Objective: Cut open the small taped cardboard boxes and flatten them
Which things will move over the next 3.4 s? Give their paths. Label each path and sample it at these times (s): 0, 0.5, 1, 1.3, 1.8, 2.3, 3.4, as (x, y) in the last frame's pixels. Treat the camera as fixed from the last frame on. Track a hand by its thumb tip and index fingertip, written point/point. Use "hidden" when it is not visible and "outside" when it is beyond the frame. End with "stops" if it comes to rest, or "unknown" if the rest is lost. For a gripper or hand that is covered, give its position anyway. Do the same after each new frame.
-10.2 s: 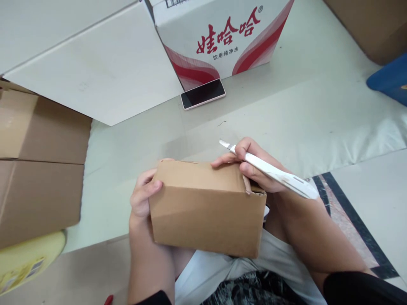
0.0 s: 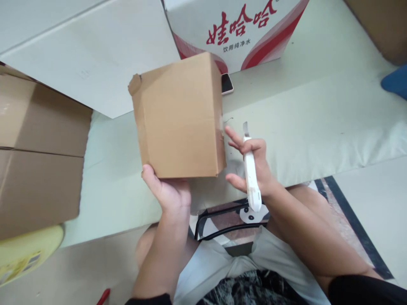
small plain brown cardboard box: (179, 119) (205, 120) (202, 122) (196, 118) (194, 116) (199, 118) (204, 140)
white utility knife: (251, 172) (260, 155) (259, 154) (266, 156) (275, 159) (266, 156) (258, 155)
left hand: (146, 162)/(161, 147) (187, 170)/(185, 157) (178, 166)/(186, 158) (158, 160)/(167, 149) (155, 158)/(164, 148) (207, 169)/(206, 171) (166, 150)/(163, 152)
right hand: (219, 183)/(237, 158) (231, 153)/(260, 137) (235, 148)/(259, 137) (244, 143)/(264, 138) (250, 146)/(269, 139) (235, 153)/(261, 136) (232, 155)/(250, 140)

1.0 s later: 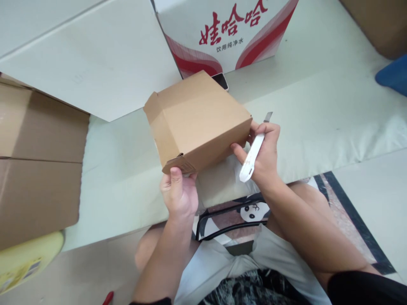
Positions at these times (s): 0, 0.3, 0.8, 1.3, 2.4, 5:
small plain brown cardboard box: (196, 123) (190, 119) (188, 117) (193, 119) (200, 141) hidden
white utility knife: (254, 152) (261, 155) (269, 158) (260, 155) (253, 154) (312, 141)
left hand: (173, 168)/(182, 159) (153, 162)/(163, 151) (150, 160)/(160, 150) (202, 170)/(203, 172) (162, 152)/(160, 154) unknown
right hand: (231, 147)/(253, 136) (238, 142)/(259, 136) (244, 145)/(263, 138) (230, 153)/(255, 135) (227, 155)/(245, 140) (272, 131)/(256, 141)

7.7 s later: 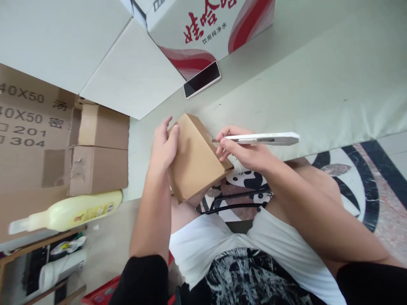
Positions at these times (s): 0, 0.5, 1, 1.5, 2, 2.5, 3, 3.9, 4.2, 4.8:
small plain brown cardboard box: (196, 159) (201, 157) (203, 157) (205, 156) (205, 156) (203, 153) (204, 153) (205, 154) (197, 156) (208, 171)
white utility knife: (259, 139) (253, 132) (254, 135) (254, 135) (252, 137) (255, 138) (257, 135) (240, 109) (264, 119) (264, 119)
left hand: (176, 128)/(172, 118) (193, 135)/(185, 123) (201, 122)/(192, 122) (202, 123)/(198, 123) (199, 123)/(197, 123) (195, 119)/(196, 120) (197, 119)/(197, 120) (198, 121)/(195, 121) (177, 116)/(173, 121) (173, 165)/(174, 157)
right hand: (215, 142)/(218, 146) (223, 137)/(224, 142) (222, 140)/(224, 146) (224, 138)/(224, 145) (222, 141)/(222, 146) (225, 145)/(226, 149) (226, 145)/(229, 151) (241, 121)/(240, 117) (218, 168)/(213, 154) (222, 135)/(222, 137)

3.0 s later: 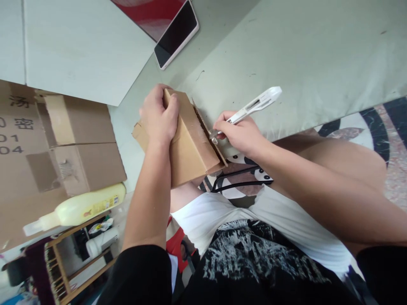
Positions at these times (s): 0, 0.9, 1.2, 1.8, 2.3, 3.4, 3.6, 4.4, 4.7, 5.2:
small plain brown cardboard box: (188, 140) (189, 141) (176, 144) (193, 161) (208, 167) (178, 149) (172, 134) (119, 128) hidden hidden
white utility knife: (251, 108) (229, 74) (258, 87) stops
left hand: (174, 96)/(174, 98) (175, 99)/(172, 100) (147, 95)/(144, 103) (147, 162)/(154, 148) (168, 190)/(176, 172) (104, 130)/(104, 108) (83, 121)/(90, 102) (125, 128)/(134, 118) (126, 127)/(131, 127) (117, 125)/(121, 127)
right hand: (213, 127)/(217, 134) (229, 92)/(228, 87) (206, 156)/(200, 138) (205, 115)/(206, 118) (209, 122)/(206, 120) (219, 103)/(224, 64) (212, 95)/(217, 72) (203, 106)/(220, 92) unknown

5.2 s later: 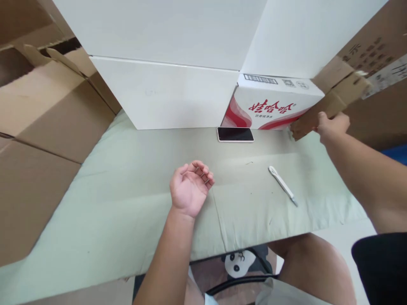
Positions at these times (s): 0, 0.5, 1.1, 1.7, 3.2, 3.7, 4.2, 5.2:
small plain brown cardboard box: (331, 97) (309, 118) stops
brown cardboard box with torn flap: (32, 195) (32, 195) outside (143, 157) (209, 197) (209, 197) (239, 190) (259, 185)
brown cardboard box with open tabbed flaps: (54, 108) (54, 108) (54, 108) (54, 108) (32, 133) (193, 127) stops
left hand: (189, 163)/(197, 169) (139, 176)/(150, 185) (116, 192)/(117, 203) (76, 229)/(85, 241) (92, 210)/(93, 226) (96, 204)/(105, 227) (193, 188)/(185, 167) (241, 198)/(234, 180)
right hand: (318, 119)/(319, 114) (284, 121)/(290, 127) outside (200, 144)/(195, 150) (42, 152)/(31, 152) (249, 144)/(247, 141) (294, 193)/(284, 178) (292, 187)/(278, 175)

